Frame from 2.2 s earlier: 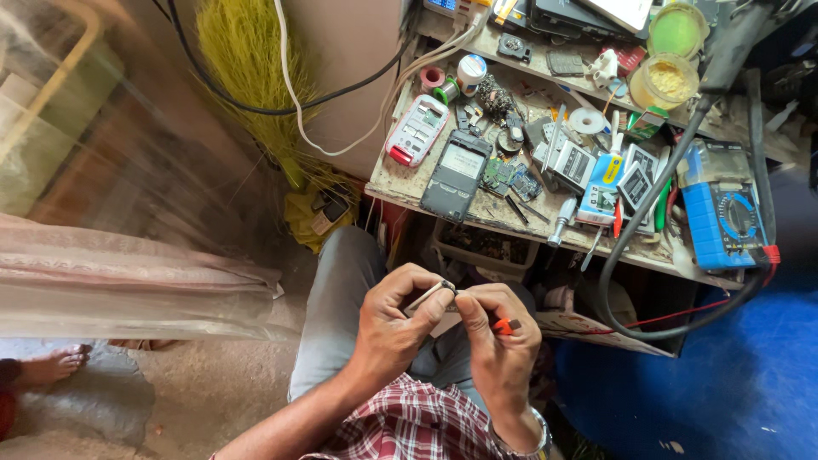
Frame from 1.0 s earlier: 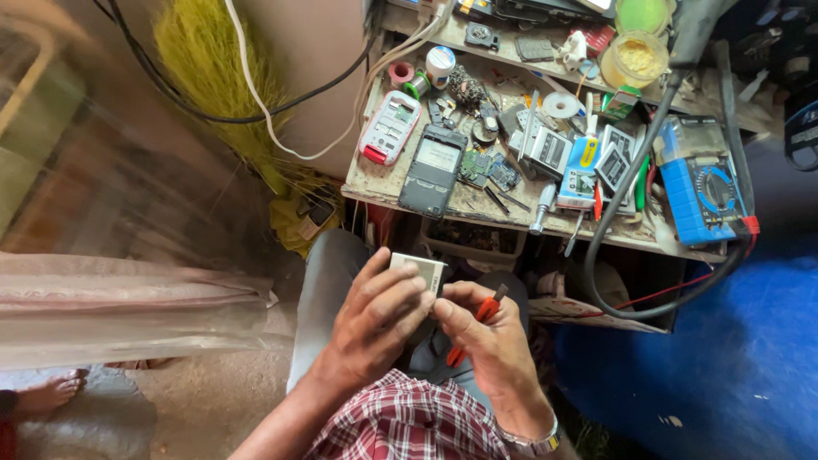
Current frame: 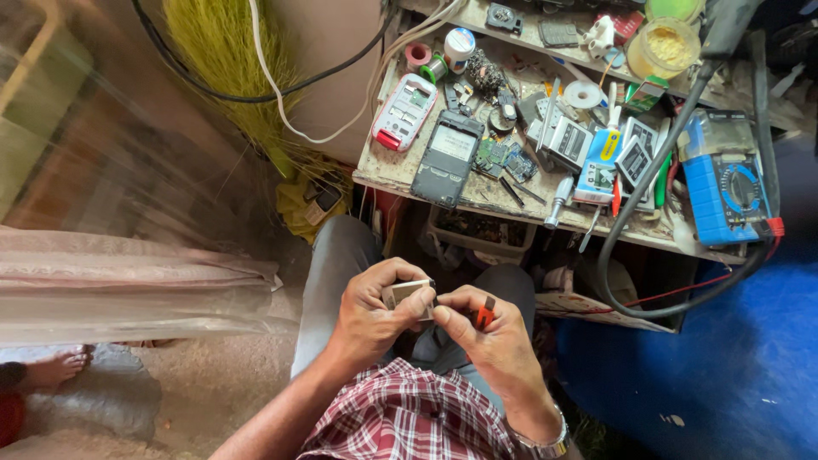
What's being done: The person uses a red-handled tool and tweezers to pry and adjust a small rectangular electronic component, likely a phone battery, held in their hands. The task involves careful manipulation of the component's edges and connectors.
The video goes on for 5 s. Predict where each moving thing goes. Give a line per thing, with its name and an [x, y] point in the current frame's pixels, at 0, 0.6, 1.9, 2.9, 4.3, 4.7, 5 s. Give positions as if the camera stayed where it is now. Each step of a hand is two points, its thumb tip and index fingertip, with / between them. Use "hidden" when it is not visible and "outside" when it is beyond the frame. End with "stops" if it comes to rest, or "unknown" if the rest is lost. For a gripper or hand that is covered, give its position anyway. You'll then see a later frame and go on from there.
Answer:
flat rectangular phone battery: [409, 299] [421, 314] [420, 305] [435, 293] [453, 301] [459, 303] [460, 300]
red-handled utility knife: [482, 319] [544, 445] [510, 431] [515, 315] [511, 319] [515, 315] [520, 316]
left hand: [428, 293]/[425, 288] [440, 311]/[437, 310] [434, 297]/[435, 293] [449, 292]/[450, 287] [456, 276]/[458, 284] [465, 284]/[463, 290] [466, 286]/[466, 285]
right hand: [440, 315]/[437, 311] outside outside [473, 299]/[468, 301] [481, 296]/[475, 297] [495, 293]/[485, 304] [497, 291]/[487, 298]

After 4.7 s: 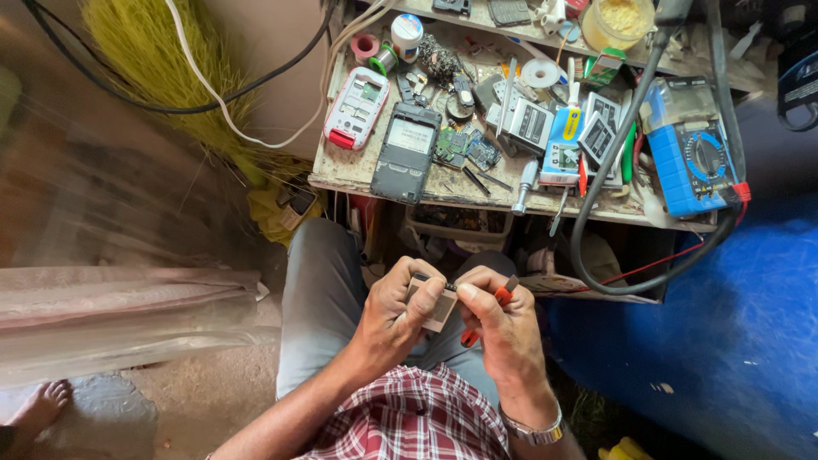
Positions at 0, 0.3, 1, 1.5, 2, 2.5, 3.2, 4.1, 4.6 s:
flat rectangular phone battery: [432, 303] [433, 300] [428, 295] [440, 288] [437, 287] [433, 295] [426, 303] [425, 307] [420, 307]
red-handled utility knife: [489, 309] [494, 309] [497, 307] [507, 322] [508, 325] [499, 316] [486, 310] [486, 314] [480, 316]
left hand: [435, 283]/[435, 289] [436, 285]/[439, 283] [427, 275]/[437, 280] [430, 304]/[443, 288] [428, 306]/[437, 296] [435, 303]/[436, 289] [421, 282]/[427, 286] stops
right hand: [467, 288]/[459, 301] [469, 287]/[461, 294] [467, 291]/[459, 279] [452, 303]/[457, 284] [450, 309]/[457, 290] [445, 304]/[450, 287] [441, 300]/[439, 292] [440, 302]/[436, 295] [434, 302]/[429, 294]

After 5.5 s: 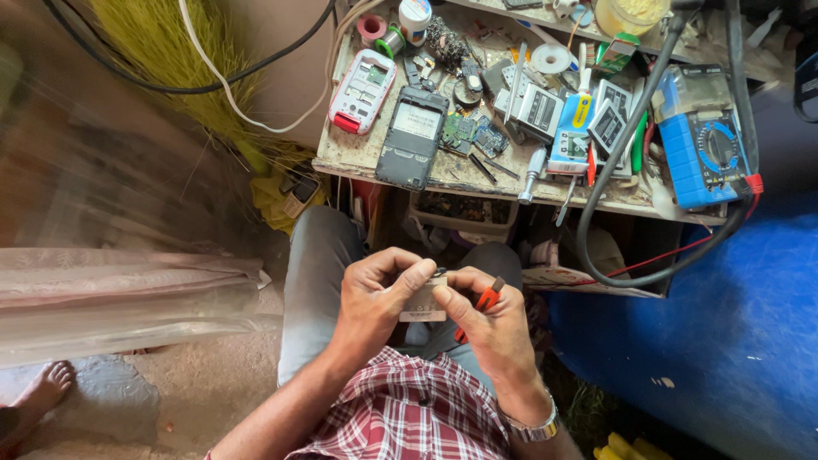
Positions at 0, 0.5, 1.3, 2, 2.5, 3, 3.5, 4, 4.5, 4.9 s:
flat rectangular phone battery: [423, 296] [437, 296] [442, 302] [439, 299] [439, 299] [437, 296] stops
left hand: [426, 268]/[428, 276] [410, 274]/[419, 277] [416, 275]/[423, 282] [417, 266]/[422, 276] [416, 267]/[421, 278] [422, 269]/[417, 277] [416, 270]/[411, 275] [430, 278]/[431, 272] [426, 269]/[432, 273] [424, 262]/[431, 268]
right hand: [440, 293]/[434, 285] [448, 289]/[438, 288] [444, 295]/[433, 297] [442, 290]/[430, 290] [442, 289]/[432, 291] [468, 273]/[457, 268] [458, 283]/[453, 268] [446, 289]/[444, 285] [448, 288]/[442, 284] [448, 278]/[441, 273]

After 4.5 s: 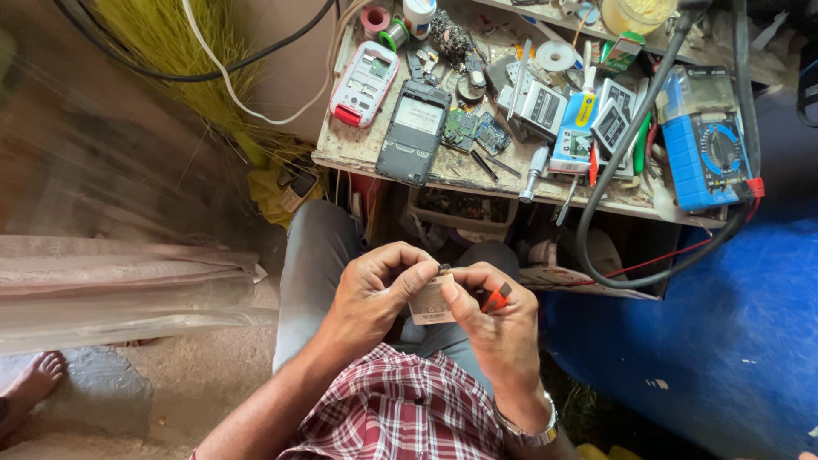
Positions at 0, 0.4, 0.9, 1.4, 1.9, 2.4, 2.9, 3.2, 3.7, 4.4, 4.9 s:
red-handled utility knife: [493, 302] [482, 302] [485, 285] [510, 309] [518, 301] [500, 289] [494, 284] [491, 283] [489, 283] [486, 290] [503, 297]
left hand: [427, 269]/[433, 273] [425, 261]/[432, 268] [424, 266]/[428, 267] [424, 272]/[426, 274] [439, 290]/[431, 293] [442, 281]/[440, 277] [442, 288]/[436, 279] [442, 291]/[431, 279] [443, 288]/[435, 276] [444, 285]/[438, 281] [433, 276]/[432, 273]
right hand: [449, 288]/[443, 284] [449, 278]/[442, 272] [468, 277]/[457, 264] [492, 296]/[479, 278] [505, 281]/[515, 241] [470, 272]/[458, 271] [455, 275]/[451, 274] [456, 274]/[452, 278] [457, 272]/[449, 278] [459, 267]/[452, 273] [488, 261]/[469, 258]

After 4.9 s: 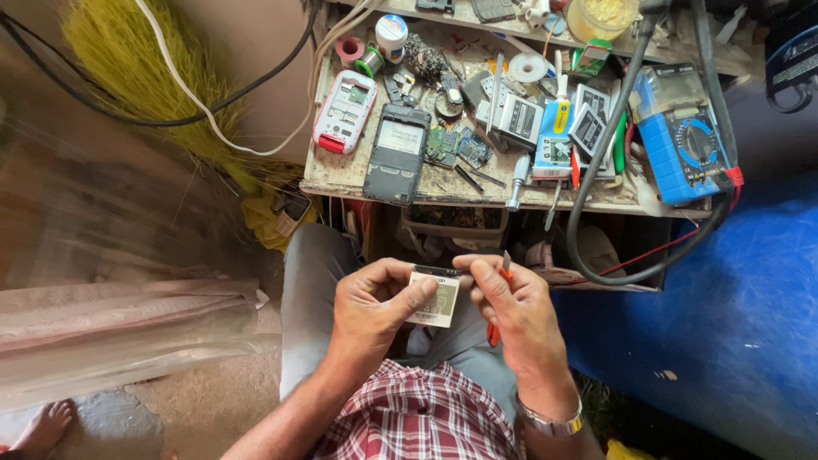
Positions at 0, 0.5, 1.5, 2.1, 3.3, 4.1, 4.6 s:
flat rectangular phone battery: [433, 296] [430, 296] [391, 296] [383, 297] [383, 295] [384, 296] [390, 293]
red-handled utility knife: [500, 299] [490, 302] [443, 134] [435, 133] [460, 158] stops
flat narrow metal strip tool: [495, 93] [495, 93] [495, 93] [495, 93] [480, 73] [491, 104] [491, 104]
left hand: [427, 285]/[427, 282] [425, 285]/[424, 279] [384, 288]/[382, 285] [377, 289]/[375, 284] [376, 289]/[373, 284] [378, 287]/[373, 283] [383, 284]/[381, 281]
right hand: [481, 267]/[462, 264] [468, 274]/[462, 280] [438, 163]/[446, 120] [436, 145]/[442, 132] [485, 86]/[501, 66] [511, 106]/[530, 95] [610, 142]/[616, 144]

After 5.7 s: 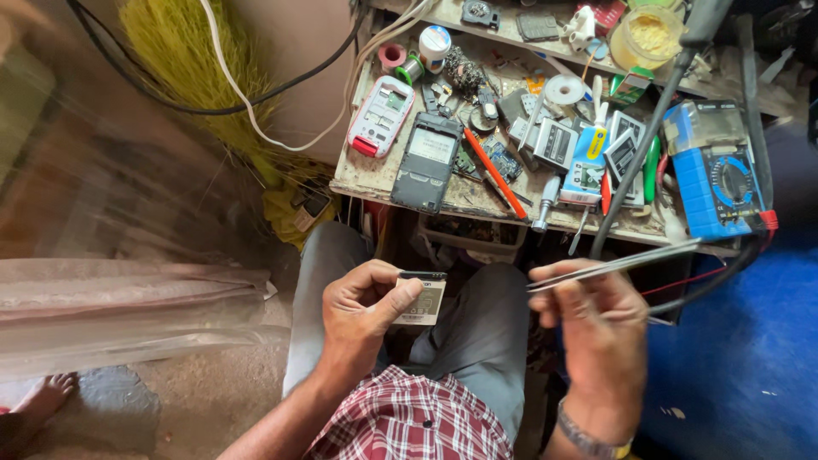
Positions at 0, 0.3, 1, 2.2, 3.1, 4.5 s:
long steel tweezers: [613, 266] [515, 306] [494, 310] [527, 314] [502, 345] [516, 329]
right hand: [564, 284]/[557, 264] [470, 300]/[471, 284] [447, 296]/[450, 280] [479, 300]/[485, 281] [456, 317]/[457, 304] [470, 307]/[481, 292]

